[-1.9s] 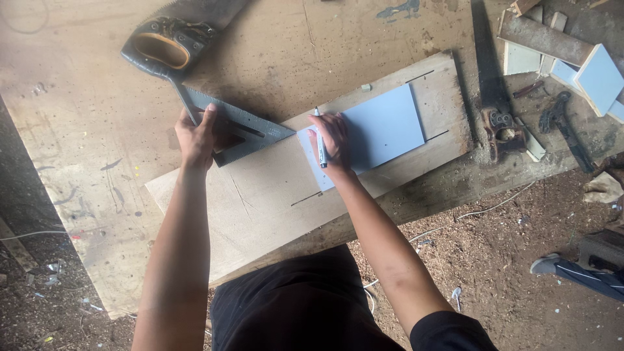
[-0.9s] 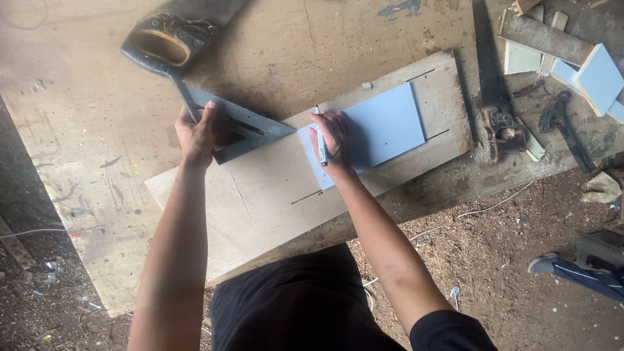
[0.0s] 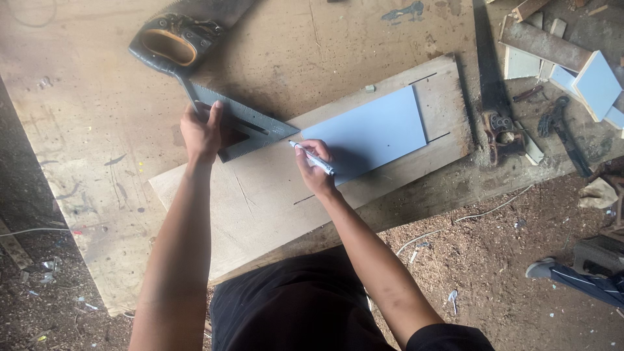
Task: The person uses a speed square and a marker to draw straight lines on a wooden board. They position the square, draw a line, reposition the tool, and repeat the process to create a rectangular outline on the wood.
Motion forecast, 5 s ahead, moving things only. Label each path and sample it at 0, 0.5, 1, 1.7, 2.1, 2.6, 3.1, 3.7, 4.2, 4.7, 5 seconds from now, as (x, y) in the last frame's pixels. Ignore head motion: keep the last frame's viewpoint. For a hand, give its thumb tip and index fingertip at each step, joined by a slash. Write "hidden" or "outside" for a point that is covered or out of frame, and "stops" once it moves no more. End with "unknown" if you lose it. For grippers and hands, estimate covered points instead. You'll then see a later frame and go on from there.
white marker pen: (313, 158) (307, 156) (311, 160) (303, 157) (298, 159) (298, 159) (281, 167) (275, 171) stops
right hand: (297, 148)/(301, 145) (292, 149)/(296, 145) (299, 144)/(304, 142) (294, 144)/(299, 142) (289, 147)/(295, 145) (289, 146)/(294, 144) (274, 153)/(278, 153) (264, 157)/(272, 154) stops

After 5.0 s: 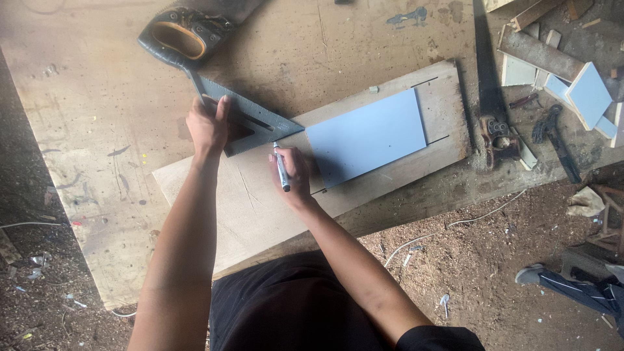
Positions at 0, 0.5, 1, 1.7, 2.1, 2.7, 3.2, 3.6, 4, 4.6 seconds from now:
gray triangular speed square: (246, 118) (246, 118) (246, 118) (248, 118) (251, 118) (246, 174) (271, 201) (280, 206) (282, 205) (287, 205)
white marker pen: (282, 168) (287, 166) (289, 166) (296, 166) (338, 188) (345, 193) (357, 193) (365, 199) (359, 202) (358, 182)
left hand: (227, 97)/(218, 107) (226, 96)/(218, 108) (228, 94)/(217, 106) (230, 95)/(220, 108) (232, 96)/(222, 107) (216, 189)/(225, 186) (267, 226)/(254, 224) (283, 237)/(276, 240) (308, 237)/(296, 194) (313, 229)/(304, 194)
right hand: (272, 154)/(278, 156) (273, 157)/(280, 151) (277, 155)/(281, 152) (284, 154)/(287, 154) (325, 176)/(324, 177) (332, 187)/(331, 181) (342, 189)/(339, 184) (353, 192)/(349, 187) (348, 194)/(345, 191) (347, 174)/(342, 172)

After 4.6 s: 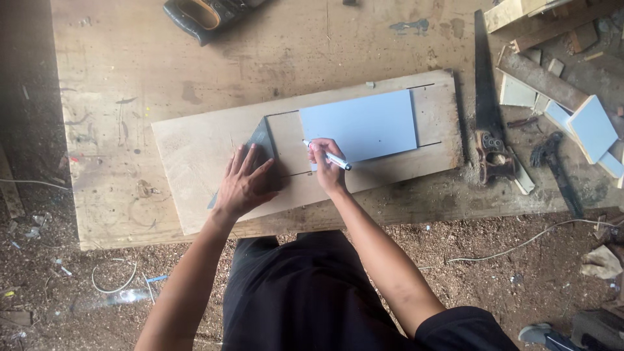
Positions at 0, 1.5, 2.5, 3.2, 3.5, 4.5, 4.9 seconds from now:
white marker pen: (328, 156) (323, 150) (297, 130) (292, 124) (293, 123) (297, 169) (304, 186)
right hand: (316, 146)/(313, 145) (308, 140)/(305, 139) (285, 124)/(284, 121) (279, 119)/(279, 117) (278, 118)/(278, 117) (285, 163)/(286, 159) (290, 179)/(291, 174)

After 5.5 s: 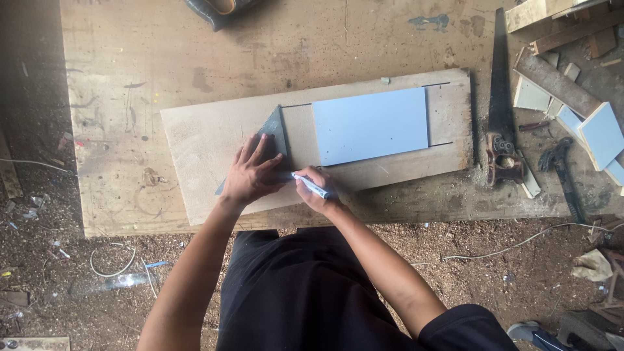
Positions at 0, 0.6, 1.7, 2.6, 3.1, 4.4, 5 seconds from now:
gray triangular speed square: (264, 155) (266, 160) (389, 158) (414, 117) (407, 124) stops
white marker pen: (311, 185) (329, 180) (421, 196) (446, 152) (443, 145) (435, 136) (436, 137)
left hand: (285, 189)/(281, 156) (281, 192)/(257, 151) (385, 194)/(384, 155) (411, 149)/(412, 112) (408, 157)/(407, 119) stops
right hand: (298, 180)/(299, 177) (316, 169)/(317, 166) (416, 180)/(416, 175) (437, 146)/(435, 142) (434, 135)/(432, 133) (427, 127)/(425, 125) (427, 127)/(424, 126)

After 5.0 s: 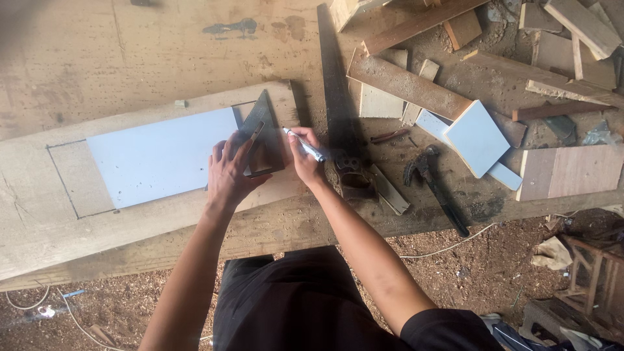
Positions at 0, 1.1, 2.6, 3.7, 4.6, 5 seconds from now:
white marker pen: (305, 145) (296, 116) (293, 115) (293, 118) (298, 143) (307, 176)
right hand: (290, 137)/(291, 133) (284, 111)/(280, 102) (281, 109)/(278, 99) (283, 110)/(280, 101) (285, 136)/(281, 130) (293, 166)/(289, 161)

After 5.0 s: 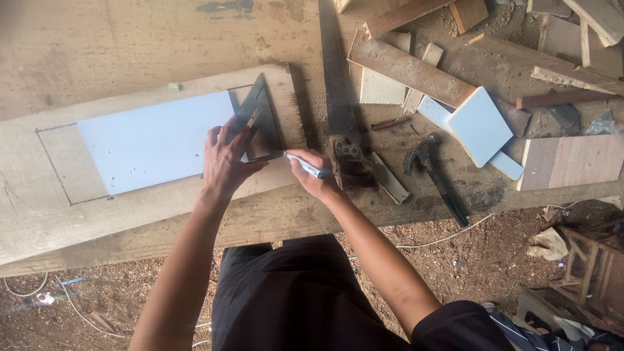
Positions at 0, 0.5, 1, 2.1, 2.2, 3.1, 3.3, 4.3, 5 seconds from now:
gray triangular speed square: (254, 127) (251, 128) (253, 155) (270, 167) (269, 167) (236, 163) (236, 166) (239, 178) (228, 180)
white marker pen: (306, 166) (313, 154) (256, 124) stops
left hand: (265, 167)/(254, 127) (266, 169)/(242, 124) (270, 193)/(236, 143) (281, 205)/(257, 151) (283, 205)/(256, 150) (262, 193)/(218, 151) (267, 196)/(218, 157) (262, 218)/(217, 170) (252, 223)/(200, 173)
right hand: (292, 158)/(288, 152) (300, 147)/(301, 135) (280, 142)/(287, 120) (289, 114)/(294, 141) (297, 106)/(287, 134) (298, 125)/(290, 128) (296, 142)/(296, 119) (257, 169)/(258, 178) (247, 172)/(241, 181)

